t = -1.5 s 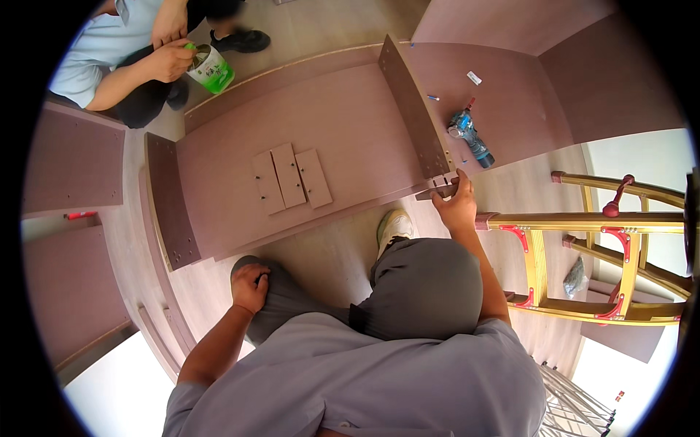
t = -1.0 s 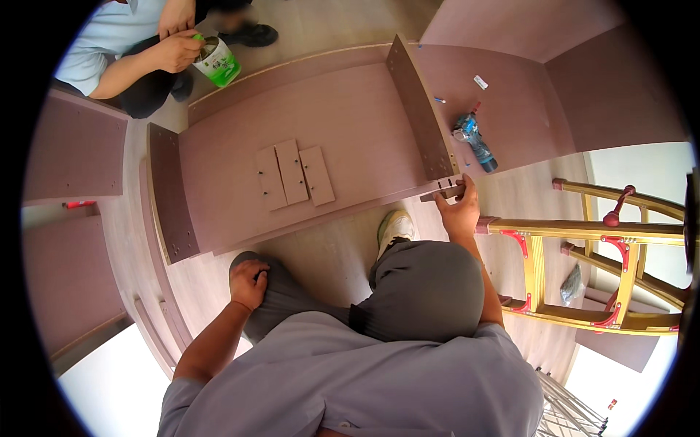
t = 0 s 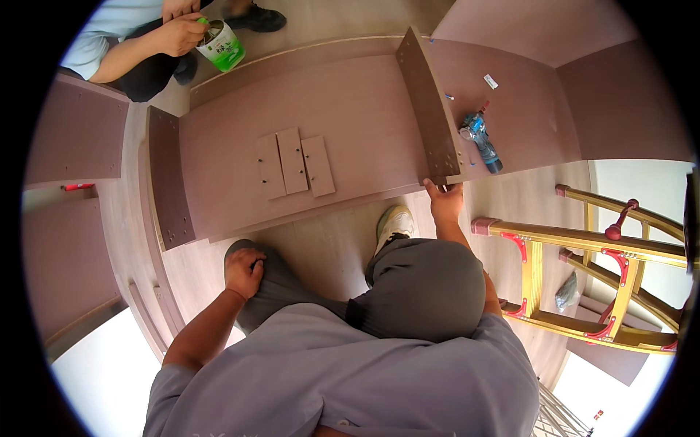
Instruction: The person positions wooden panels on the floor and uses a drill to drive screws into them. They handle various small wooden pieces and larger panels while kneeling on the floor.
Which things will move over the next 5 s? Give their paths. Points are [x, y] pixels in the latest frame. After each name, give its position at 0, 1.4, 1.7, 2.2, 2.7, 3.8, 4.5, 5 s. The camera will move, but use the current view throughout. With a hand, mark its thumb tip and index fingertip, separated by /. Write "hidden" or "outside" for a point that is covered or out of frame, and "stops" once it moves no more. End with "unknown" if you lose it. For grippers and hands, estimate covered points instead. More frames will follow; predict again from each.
small rectangular wooden piece: [442, 187] [379, 148] [358, 187] stops
narrow brown side panel: [429, 107] [429, 107] [429, 107] [430, 104] [428, 120] [422, 143] [415, 139] [422, 140]
large brown panel with upright end board: [304, 144] [304, 144] [304, 144] [292, 140] [289, 140] [284, 149] [293, 153] [293, 153]
left hand: [260, 264]/[262, 259] [261, 263]/[262, 259] [246, 252]/[248, 247] [203, 233]/[206, 234] [198, 225]/[199, 224] [267, 220]/[256, 209] [262, 262]/[260, 253] [261, 258]/[259, 251]
right hand: [425, 181]/[448, 172] [396, 154]/[397, 154] [421, 178]/[424, 164] [448, 164]/[449, 160] [440, 188]/[445, 183] [418, 214]/[427, 212] [417, 161]/[426, 165] [429, 166]/[437, 164]

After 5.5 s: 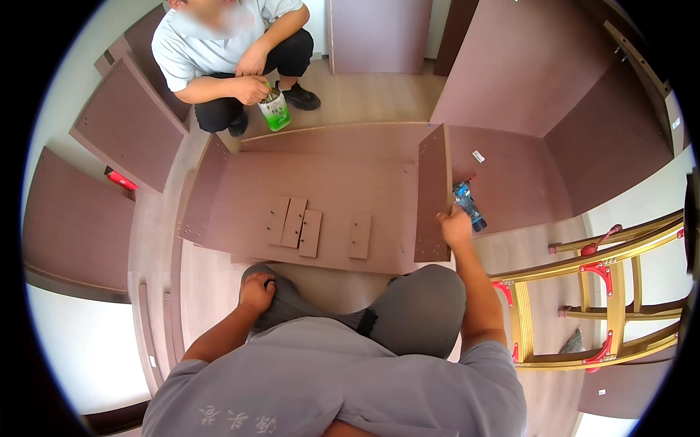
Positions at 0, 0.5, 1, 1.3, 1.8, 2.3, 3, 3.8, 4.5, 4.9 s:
narrow brown side panel: [434, 193] [488, 190] [499, 194] [502, 196] [499, 198] [495, 193] [494, 186] [497, 187] [497, 179] [497, 179]
left hand: [272, 285]/[272, 280] [274, 285]/[272, 277] [293, 241]/[260, 226] [289, 250]/[258, 227] [291, 254]/[257, 230] [303, 262]/[271, 234] [305, 261]/[275, 233] [306, 259]/[276, 232] [305, 260]/[277, 232] [300, 249]/[268, 234]
right hand: [441, 214]/[449, 213] [492, 209]/[501, 210] [506, 211]/[512, 209] [510, 212]/[515, 211] [506, 214]/[511, 214] [504, 209]/[508, 208] [502, 223]/[511, 220] [508, 224]/[519, 223] [485, 204]/[490, 192] [437, 230]/[437, 219]

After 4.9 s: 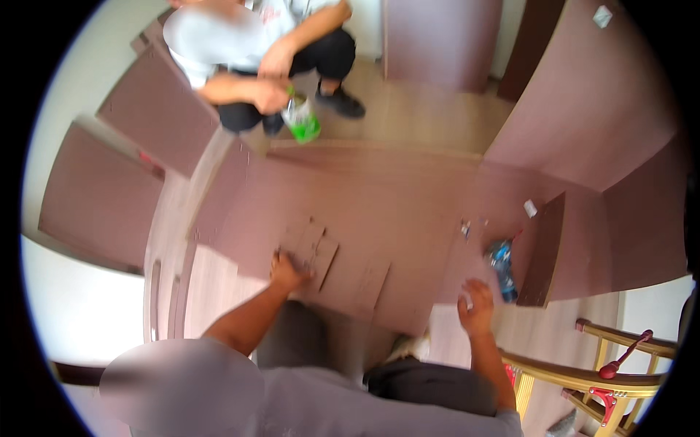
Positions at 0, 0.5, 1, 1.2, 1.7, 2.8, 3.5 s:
left hand: [311, 277]/[283, 252] [312, 283]/[301, 283] [303, 327]/[304, 311] [293, 321]/[297, 314] [295, 317]/[299, 313] [212, 256]/[217, 262] [284, 241]/[280, 261]
right hand: [462, 298]/[465, 287] [428, 292]/[438, 289] [440, 309]/[446, 305] [571, 289]/[579, 277] [673, 217]/[690, 196] [416, 381]/[428, 377] [632, 314]/[626, 319]

